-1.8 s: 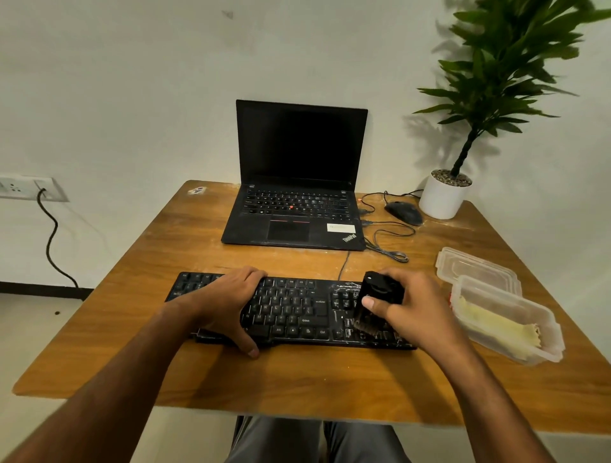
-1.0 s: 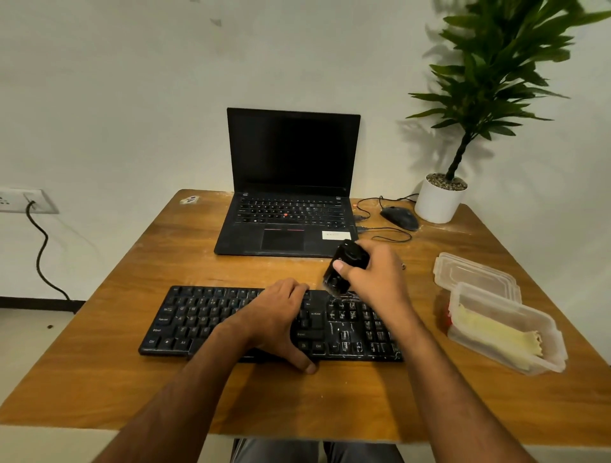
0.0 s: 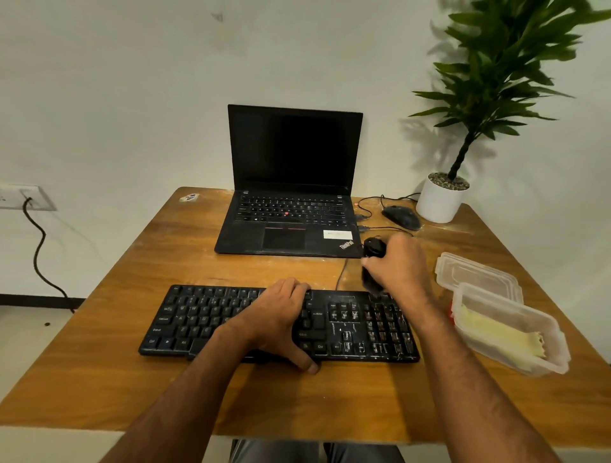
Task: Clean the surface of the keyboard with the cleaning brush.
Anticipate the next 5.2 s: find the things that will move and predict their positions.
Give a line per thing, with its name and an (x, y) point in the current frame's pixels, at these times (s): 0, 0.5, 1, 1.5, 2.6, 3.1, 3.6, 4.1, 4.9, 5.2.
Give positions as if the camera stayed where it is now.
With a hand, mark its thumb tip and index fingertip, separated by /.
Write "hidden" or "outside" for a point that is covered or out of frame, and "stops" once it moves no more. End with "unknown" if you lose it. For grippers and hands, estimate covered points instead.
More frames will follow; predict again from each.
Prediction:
black cleaning brush: (372, 263) (350, 261) (355, 273) (344, 271) (342, 279) (347, 279) (351, 289) (362, 273) (369, 283) (364, 291)
right hand: (365, 256)/(371, 253) (342, 256)/(349, 242) (347, 277)/(347, 253) (339, 274)/(339, 252) (335, 268)/(340, 256) (339, 271)/(347, 255) (343, 291)/(344, 269) (353, 269)/(359, 254) (361, 275)/(370, 264) (353, 285)/(359, 265)

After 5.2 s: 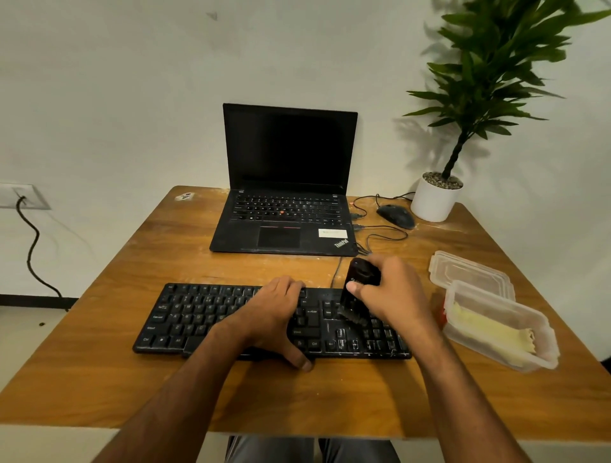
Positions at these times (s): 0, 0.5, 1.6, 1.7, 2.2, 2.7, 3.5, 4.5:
black cleaning brush: (358, 289) (349, 297) (349, 311) (334, 316) (342, 327) (369, 330) (371, 328) (347, 298)
right hand: (347, 283)/(353, 263) (338, 294)/(339, 272) (336, 310)/(335, 287) (319, 324)/(316, 300) (329, 340)/(326, 314) (358, 331)/(358, 308) (361, 320)/(366, 297) (337, 295)/(342, 279)

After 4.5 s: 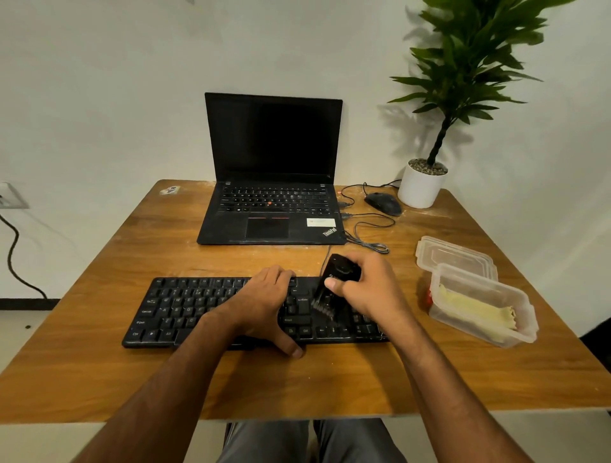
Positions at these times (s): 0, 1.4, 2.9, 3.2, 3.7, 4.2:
black cleaning brush: (335, 284) (340, 254) (354, 253) (353, 254) (374, 257) (369, 259)
black external keyboard: (262, 310) (245, 306) stops
left hand: (301, 352)/(300, 273) (318, 343)/(312, 268) stops
right hand: (325, 281)/(330, 264) (329, 250)/(340, 235) (346, 247)/(354, 235) (346, 248)/(353, 235) (364, 251)/(373, 238) (360, 251)/(368, 239)

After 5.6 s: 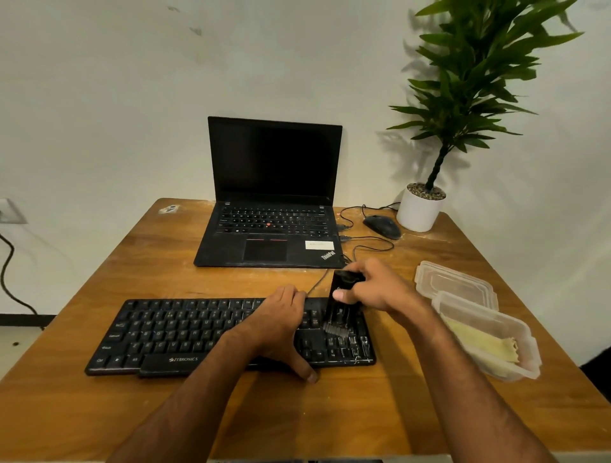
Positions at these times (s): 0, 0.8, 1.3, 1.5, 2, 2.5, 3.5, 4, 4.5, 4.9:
black cleaning brush: (342, 302) (360, 298) (365, 297) (370, 315) (338, 314) (341, 312) (377, 330) (379, 323) (365, 318) (359, 320)
right hand: (336, 293)/(337, 276) (350, 294)/(354, 276) (355, 293)/(361, 276) (359, 309)/(362, 286) (326, 319)/(327, 303) (330, 313)/(334, 298) (365, 328)/(368, 305) (368, 324)/(371, 302) (352, 319)/(356, 300) (346, 319)/(353, 295)

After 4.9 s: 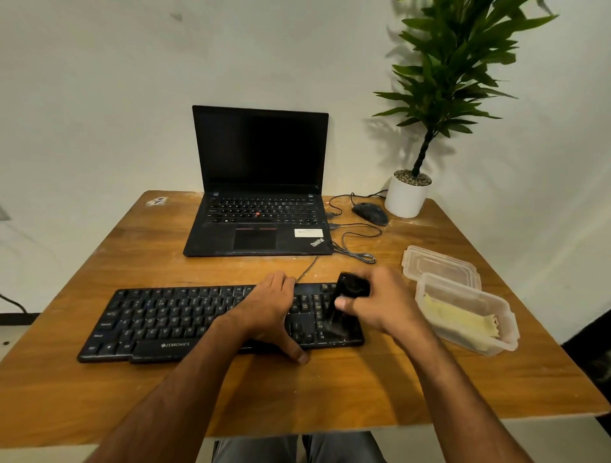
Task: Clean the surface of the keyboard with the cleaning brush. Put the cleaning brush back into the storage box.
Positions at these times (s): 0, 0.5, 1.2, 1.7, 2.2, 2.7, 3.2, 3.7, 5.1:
black cleaning brush: (347, 301) (329, 318) (358, 312) (341, 304) (321, 292) (312, 270) (355, 264) (375, 268) (421, 336)
left hand: (307, 357)/(299, 281) (306, 358)/(300, 283) (306, 358)/(300, 282) (306, 358)/(299, 283) (305, 357)/(299, 285) (305, 355)/(299, 284) (305, 357)/(299, 282) (313, 349)/(308, 278) (402, 348)/(415, 315)
right hand: (334, 301)/(340, 278) (316, 327)/(315, 304) (346, 314)/(347, 297) (329, 308)/(332, 286) (312, 294)/(318, 275) (305, 264)/(316, 254) (349, 257)/(361, 251) (373, 257)/(387, 252) (422, 360)/(425, 324)

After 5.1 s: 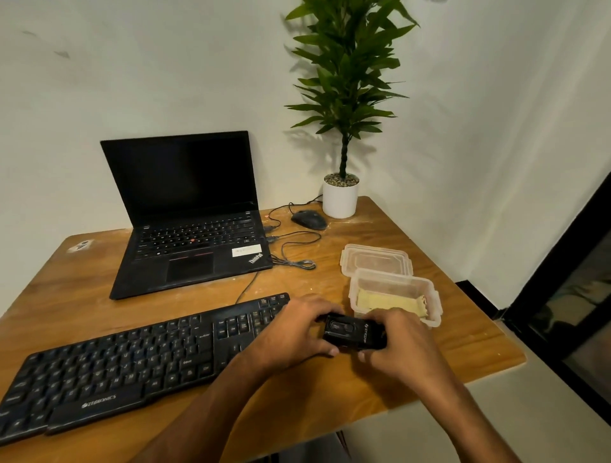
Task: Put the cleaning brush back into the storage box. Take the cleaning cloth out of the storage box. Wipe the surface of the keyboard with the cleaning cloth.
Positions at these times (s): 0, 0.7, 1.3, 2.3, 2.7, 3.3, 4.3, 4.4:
yellow cleaning cloth: (390, 303) (390, 303) (392, 302) (363, 268) (260, 275) (117, 335) (143, 320) (146, 316)
black external keyboard: (158, 358) (158, 358) (158, 358) (158, 358) (158, 358) (158, 358) (190, 344) (196, 339)
left hand: (338, 347)/(346, 311) (365, 303)/(367, 282) (374, 291)/(378, 287) (351, 257)/(345, 243) (254, 264)/(250, 263) (61, 295)/(75, 305) (91, 417)/(69, 324) (101, 405)/(80, 316)
right hand: (356, 354)/(356, 318) (407, 295)/(407, 280) (402, 293)/(402, 290) (382, 265)/(374, 247) (236, 309)/(258, 245) (107, 318)/(88, 315) (131, 301)/(121, 300) (134, 295)/(123, 295)

